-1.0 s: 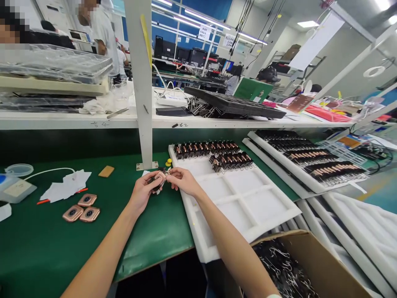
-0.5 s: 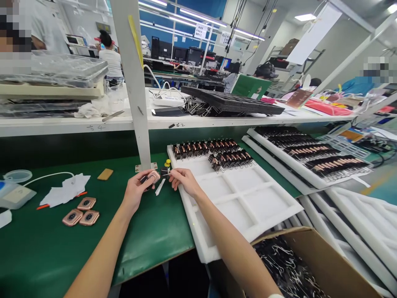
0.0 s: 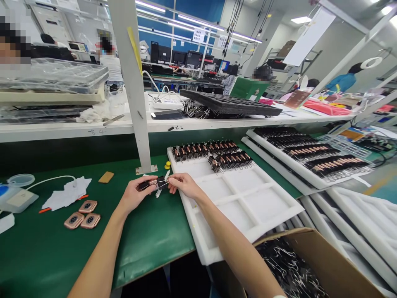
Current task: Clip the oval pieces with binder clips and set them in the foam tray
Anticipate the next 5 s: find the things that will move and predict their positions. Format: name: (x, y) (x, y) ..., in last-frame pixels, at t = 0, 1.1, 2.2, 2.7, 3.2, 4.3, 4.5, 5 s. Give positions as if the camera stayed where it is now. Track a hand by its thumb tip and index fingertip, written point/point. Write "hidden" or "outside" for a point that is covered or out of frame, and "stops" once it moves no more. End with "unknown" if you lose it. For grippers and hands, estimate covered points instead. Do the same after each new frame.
rose-gold oval piece: (153, 183) (208, 160) hidden hidden hidden hidden hidden hidden
rose-gold oval piece: (91, 221) (91, 221) (91, 221) (88, 225) (98, 215) (156, 182) stops
black binder clip: (143, 185) (205, 164) hidden hidden hidden hidden hidden hidden
black binder clip: (162, 182) (211, 158) hidden hidden hidden hidden hidden hidden
black binder clip: hidden hidden hidden hidden (266, 195) (166, 181) (167, 181) (163, 182)
left hand: (157, 185)/(157, 177) (152, 175)/(148, 170) (148, 175)/(146, 172) (93, 220)/(88, 219) (114, 203)/(105, 200) (158, 179)/(158, 176) stops
right hand: (168, 179)/(168, 184) (207, 160)/(210, 162) (273, 250)/(276, 252) unknown

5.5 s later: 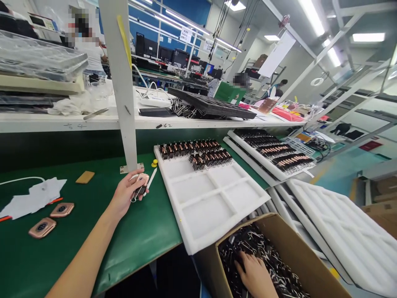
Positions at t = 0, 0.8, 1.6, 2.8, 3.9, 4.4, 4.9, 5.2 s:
rose-gold oval piece: (142, 180) (144, 182) (142, 183) (196, 163) hidden hidden hidden hidden
rose-gold oval piece: (62, 209) (62, 209) (62, 209) (60, 207) (111, 187) (146, 182) (143, 183) (143, 182)
black binder clip: (138, 193) (139, 194) (134, 192) (192, 160) hidden hidden hidden hidden
black binder clip: hidden (258, 197) (158, 183) (199, 167) hidden hidden hidden hidden
left hand: (147, 179)/(145, 171) (149, 181)/(146, 174) (144, 182)/(145, 177) (78, 197)/(68, 195) (121, 185)/(112, 179) (154, 183)/(149, 179) (151, 182)/(148, 178) (151, 182)/(148, 178)
right hand: (238, 261)/(237, 257) (261, 212)/(254, 207) (163, 178)/(165, 188) (195, 169)/(195, 167) (255, 242)/(257, 239) (256, 258)/(255, 263) (254, 255)/(258, 264) (255, 267)/(257, 270)

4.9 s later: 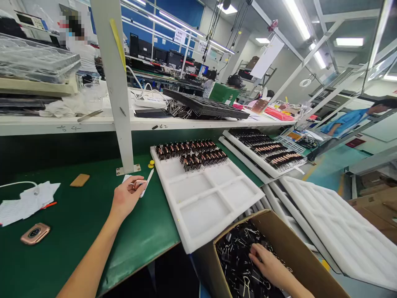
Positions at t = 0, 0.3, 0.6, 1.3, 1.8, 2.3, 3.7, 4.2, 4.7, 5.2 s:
black binder clip: hidden hidden hidden (214, 192) (161, 179) (158, 184) (154, 188) (143, 186) (136, 192) (135, 194)
left hand: (147, 182)/(144, 178) (147, 182)/(144, 179) (147, 183)/(144, 179) (148, 183)/(143, 177) (142, 179)/(140, 175) (146, 181)/(145, 178) (150, 185)/(147, 181) (140, 177)/(136, 172) (142, 179)/(138, 173) (142, 180)/(139, 175)
right hand: (249, 251)/(254, 259) (251, 262)/(253, 265) (262, 269)/(263, 272) (222, 192)/(218, 195) (167, 174)/(163, 182) (165, 182)/(159, 179) (160, 182)/(160, 173) (246, 228)/(248, 225) (246, 246)/(249, 249) (249, 250)/(248, 249)

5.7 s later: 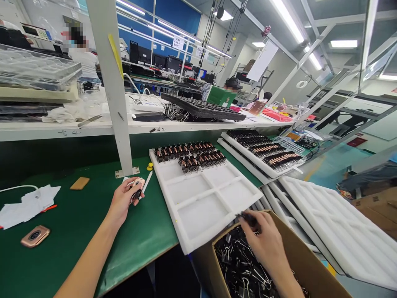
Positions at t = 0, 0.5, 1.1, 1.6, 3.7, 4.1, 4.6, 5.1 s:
rose-gold oval piece: (138, 184) (139, 183) (146, 190) (147, 193) (181, 164) (178, 166) (178, 166) hidden
rose-gold oval piece: (35, 236) (35, 236) (35, 236) (35, 236) (32, 238) (99, 197) (147, 186) (140, 184)
black binder clip: (135, 195) (137, 194) (138, 196) (138, 199) (179, 168) (179, 171) (179, 171) hidden
black binder clip: (248, 219) (192, 175) (159, 187) (158, 191) (181, 160) (177, 162) (177, 162) hidden
left hand: (144, 182)/(141, 178) (144, 183)/(142, 179) (148, 186)/(147, 184) (149, 190)/(150, 187) (55, 228)/(32, 234) (113, 193)/(104, 187) (153, 183)/(149, 177) (148, 185)/(144, 181)
right hand: (241, 218)/(246, 214) (197, 173)/(195, 177) (168, 181)/(162, 187) (166, 186)/(162, 179) (179, 167)/(180, 165) (192, 173)/(192, 167) (234, 237)/(240, 226) (239, 247)/(234, 239)

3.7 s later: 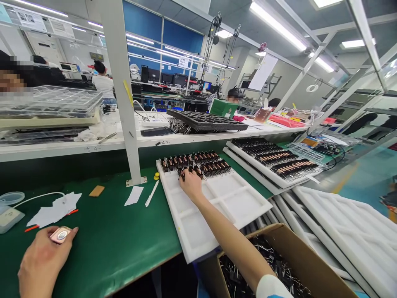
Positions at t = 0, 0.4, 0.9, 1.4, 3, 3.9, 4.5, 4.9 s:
rose-gold oval piece: (61, 235) (113, 201) (152, 193) (147, 192) (142, 191) (141, 192) (153, 197) (150, 196)
black binder clip: hidden hidden hidden hidden hidden hidden (191, 207) (154, 190)
left hand: (77, 229)/(59, 233) (124, 199)/(117, 194) (158, 191)/(155, 185) (153, 192)/(151, 189) (150, 190)/(145, 187) (149, 190)/(144, 187) (154, 195)/(154, 191) (152, 195)/(151, 191)
right hand: (183, 177)/(184, 175) (193, 182)/(194, 177) (241, 251)/(248, 240) (249, 264)/(243, 254) (240, 263)/(242, 261) unknown

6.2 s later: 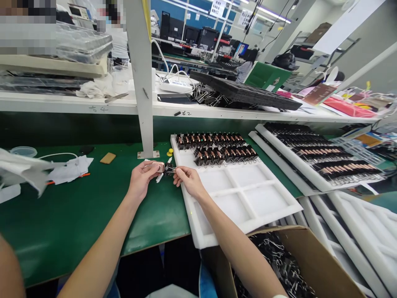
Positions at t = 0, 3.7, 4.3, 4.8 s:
rose-gold oval piece: (158, 167) (160, 174) (164, 175) (165, 176)
black binder clip: (168, 170) (156, 181) (158, 184) (159, 185)
black binder clip: hidden (252, 249) (172, 170) (168, 169)
left hand: (160, 165)/(157, 163) (163, 168)/(164, 169) (165, 174)/(167, 173) (168, 174)/(168, 174)
right hand: (176, 168)/(174, 173) (263, 231)/(255, 236) (178, 158)/(180, 163) (171, 168)/(172, 170)

